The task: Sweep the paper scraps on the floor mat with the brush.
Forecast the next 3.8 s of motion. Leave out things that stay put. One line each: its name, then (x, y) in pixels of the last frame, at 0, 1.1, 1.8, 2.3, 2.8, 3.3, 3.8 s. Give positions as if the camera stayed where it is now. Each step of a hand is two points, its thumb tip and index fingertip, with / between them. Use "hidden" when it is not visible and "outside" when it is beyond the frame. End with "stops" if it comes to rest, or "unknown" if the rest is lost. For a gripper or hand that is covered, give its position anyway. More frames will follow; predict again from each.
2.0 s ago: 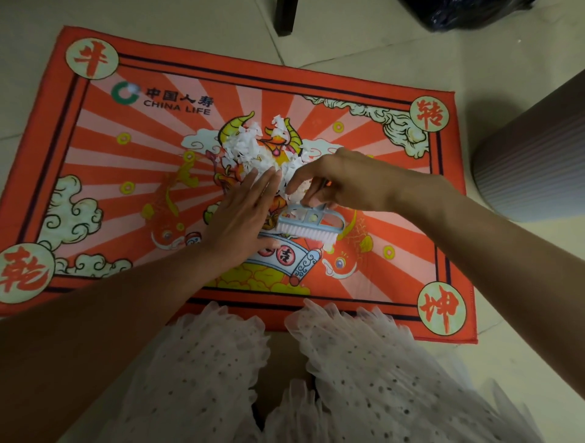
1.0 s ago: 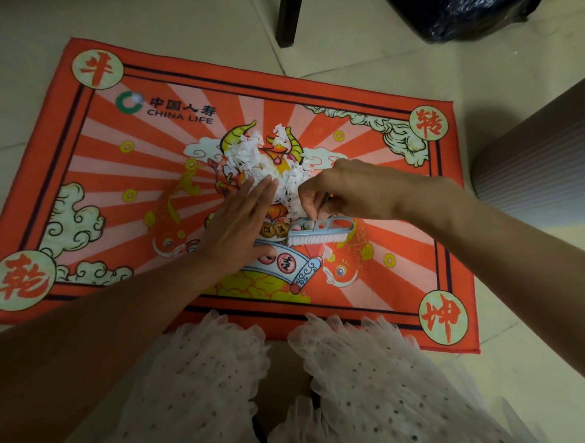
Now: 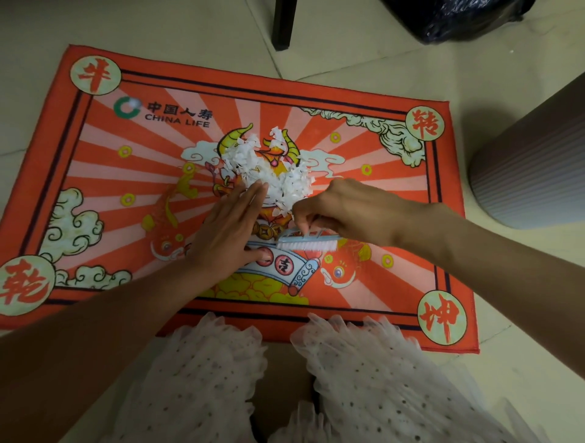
small light blue hand brush: (308, 240) (289, 199) (278, 190) (271, 183) (287, 125) (275, 108) (269, 135)
pile of white paper scraps: (269, 174) (249, 167) (240, 158) (240, 155) (265, 167) stops
left hand: (269, 257)/(262, 185) (259, 248)/(244, 172) (256, 243)/(233, 169) (257, 243)/(231, 169) (257, 232)/(228, 158) (258, 223)/(222, 152) (257, 225)/(222, 157)
right hand: (319, 219)/(307, 229) (302, 176)/(288, 190) (295, 163)/(276, 176) (281, 159)/(266, 169) (298, 98)/(287, 96) (283, 92)/(271, 92) (274, 125)/(261, 123)

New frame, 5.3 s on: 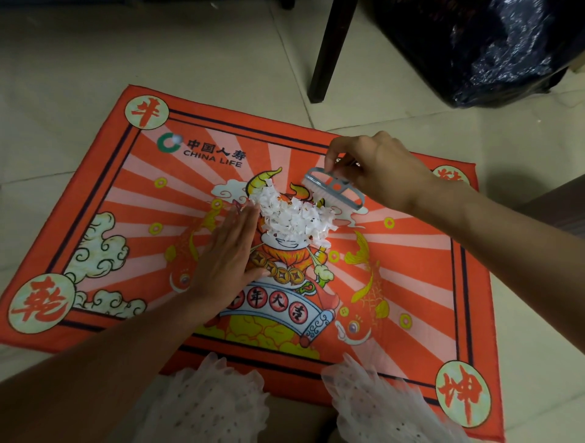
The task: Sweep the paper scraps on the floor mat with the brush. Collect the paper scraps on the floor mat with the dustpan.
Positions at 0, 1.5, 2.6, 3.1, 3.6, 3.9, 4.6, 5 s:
small light blue hand brush: (335, 188) (45, 269) outside outside (156, 148) (225, 134) (330, 166) (344, 202)
small light blue dustpan: hidden outside outside outside (137, 230) (206, 214) (248, 224) (212, 241)
left hand: (271, 272)/(253, 206) (117, 347)/(39, 299) outside (59, 340)/outside (189, 260)/(155, 205) (237, 246)/(217, 195) (265, 264)/(258, 200) (222, 281)/(201, 201)
right hand: (344, 169)/(329, 168) (54, 234)/(24, 246) outside outside (161, 126)/(141, 119) (237, 117)/(217, 108) (349, 150)/(329, 136) (355, 183)/(341, 174)

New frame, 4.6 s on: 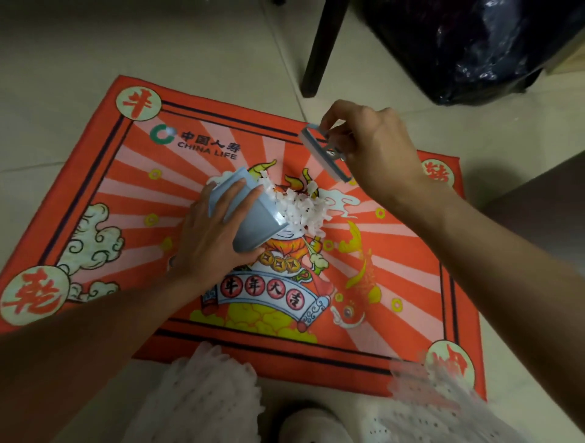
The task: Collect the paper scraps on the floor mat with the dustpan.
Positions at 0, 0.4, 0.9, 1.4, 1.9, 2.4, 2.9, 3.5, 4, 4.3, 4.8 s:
small light blue hand brush: (326, 155) (339, 192) (327, 190) (325, 188) (322, 187) (331, 189) (340, 196) (311, 196) (289, 202) (274, 205) (270, 189)
small light blue dustpan: (248, 212) (211, 229) (225, 221) (241, 216) (249, 225) (243, 225) (240, 226) (251, 222) (251, 224) (252, 224) (245, 226)
pile of white paper scraps: (298, 208) (298, 208) (298, 208) (298, 208) (298, 208) (298, 208) (298, 208) (286, 206) (272, 216) (260, 222) (248, 228)
left hand: (262, 252)/(256, 190) (220, 271)/(198, 191) (231, 259)/(215, 182) (242, 256)/(239, 174) (258, 266)/(246, 184) (218, 220)/(198, 241) (226, 238)/(214, 213) (235, 235)/(228, 213) (239, 240)/(233, 217) (240, 242)/(234, 217) (239, 249)/(224, 229)
right hand: (345, 140)/(325, 126) (349, 173)/(336, 165) (320, 163)/(323, 167) (321, 164)/(324, 169) (318, 163)/(321, 169) (324, 162)/(328, 155) (337, 168)/(352, 176) (307, 170)/(321, 182) (277, 173)/(293, 176) (261, 179)/(277, 184) (259, 158)/(276, 163)

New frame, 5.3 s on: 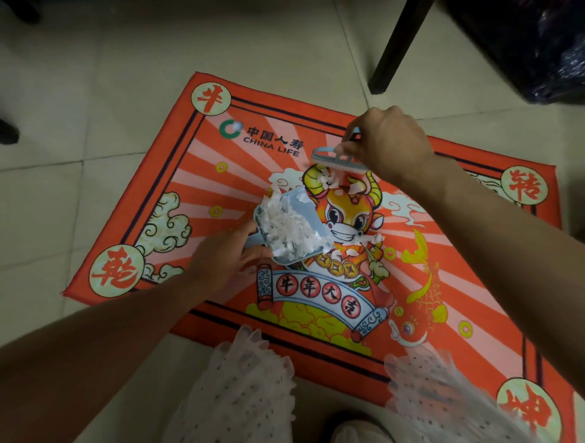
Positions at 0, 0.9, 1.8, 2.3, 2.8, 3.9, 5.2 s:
small light blue hand brush: (339, 160) (279, 179) (350, 153) (354, 160) (339, 179) (337, 173) (397, 192)
small light blue dustpan: (292, 227) (245, 234) (284, 217) (299, 205) (306, 201) (279, 226) (289, 254)
pile of white paper scraps: (288, 229) (244, 235) (281, 218) (296, 206) (304, 202) (279, 226) (288, 252)
left hand: (274, 249)/(265, 220) (227, 259)/(219, 232) (270, 235)/(260, 213) (287, 223)/(278, 198) (291, 221)/(280, 199) (261, 246)/(249, 233) (272, 271)/(266, 244)
right hand: (335, 143)/(350, 132) (290, 169)/(290, 165) (353, 128)/(362, 126) (347, 135)/(368, 139) (338, 150)/(358, 171) (332, 149)/(347, 161) (406, 171)/(414, 181)

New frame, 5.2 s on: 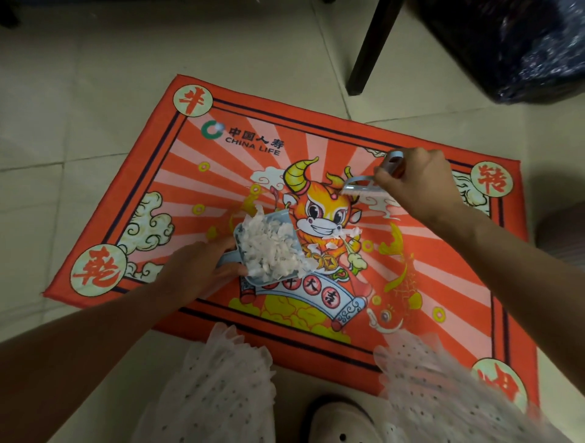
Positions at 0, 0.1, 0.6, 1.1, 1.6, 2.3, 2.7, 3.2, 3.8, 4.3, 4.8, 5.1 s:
small light blue hand brush: (370, 186) (372, 189) (367, 206) (345, 225) (331, 227) (323, 214) (333, 207) (348, 199) (376, 169) (376, 197) (425, 179) (483, 152)
small light blue dustpan: (270, 248) (276, 247) (299, 242) (304, 242) (301, 243) (292, 243) (282, 245) (270, 247) (289, 245) (319, 236) (368, 205) (411, 178)
pile of white paper scraps: (270, 248) (277, 246) (300, 242) (305, 242) (303, 243) (294, 244) (284, 245) (273, 247) (290, 244) (322, 235) (375, 203) (423, 176)
left hand: (253, 265)/(248, 240) (256, 264)/(254, 241) (282, 260)/(273, 236) (289, 260)/(278, 238) (288, 262)/(276, 238) (276, 267)/(264, 245) (268, 268)/(256, 247) (253, 270)/(241, 257) (272, 270)/(263, 244) (303, 258)/(298, 229) (350, 231)/(335, 216) (386, 203)/(366, 187)
right hand: (377, 165)/(386, 175) (387, 171)/(394, 184) (369, 191)/(384, 207) (341, 202)/(364, 222) (329, 206)/(354, 224) (322, 190)/(342, 208) (334, 182)/(351, 199) (350, 171)/(365, 191) (382, 135)/(393, 154) (383, 166)/(405, 191) (433, 144)/(448, 169) (498, 109)/(519, 140)

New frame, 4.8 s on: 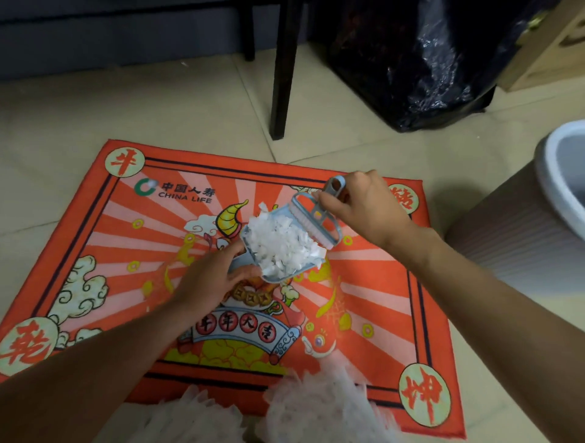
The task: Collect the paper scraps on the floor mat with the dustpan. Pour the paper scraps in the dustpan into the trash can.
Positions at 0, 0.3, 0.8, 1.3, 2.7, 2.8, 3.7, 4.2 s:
small light blue hand brush: (316, 217) (348, 194) (465, 128) outside outside outside outside outside
small light blue dustpan: (280, 244) (304, 218) (389, 167) outside outside outside outside outside
pile of white paper scraps: (282, 243) (308, 218) (401, 162) outside outside outside outside outside
left hand: (264, 270)/(253, 257) (284, 244)/(270, 231) (361, 191)/(354, 168) outside/(551, 129) outside outside outside outside
right hand: (314, 189)/(334, 206) (349, 161)/(372, 182) (474, 76)/(521, 103) outside outside outside outside outside

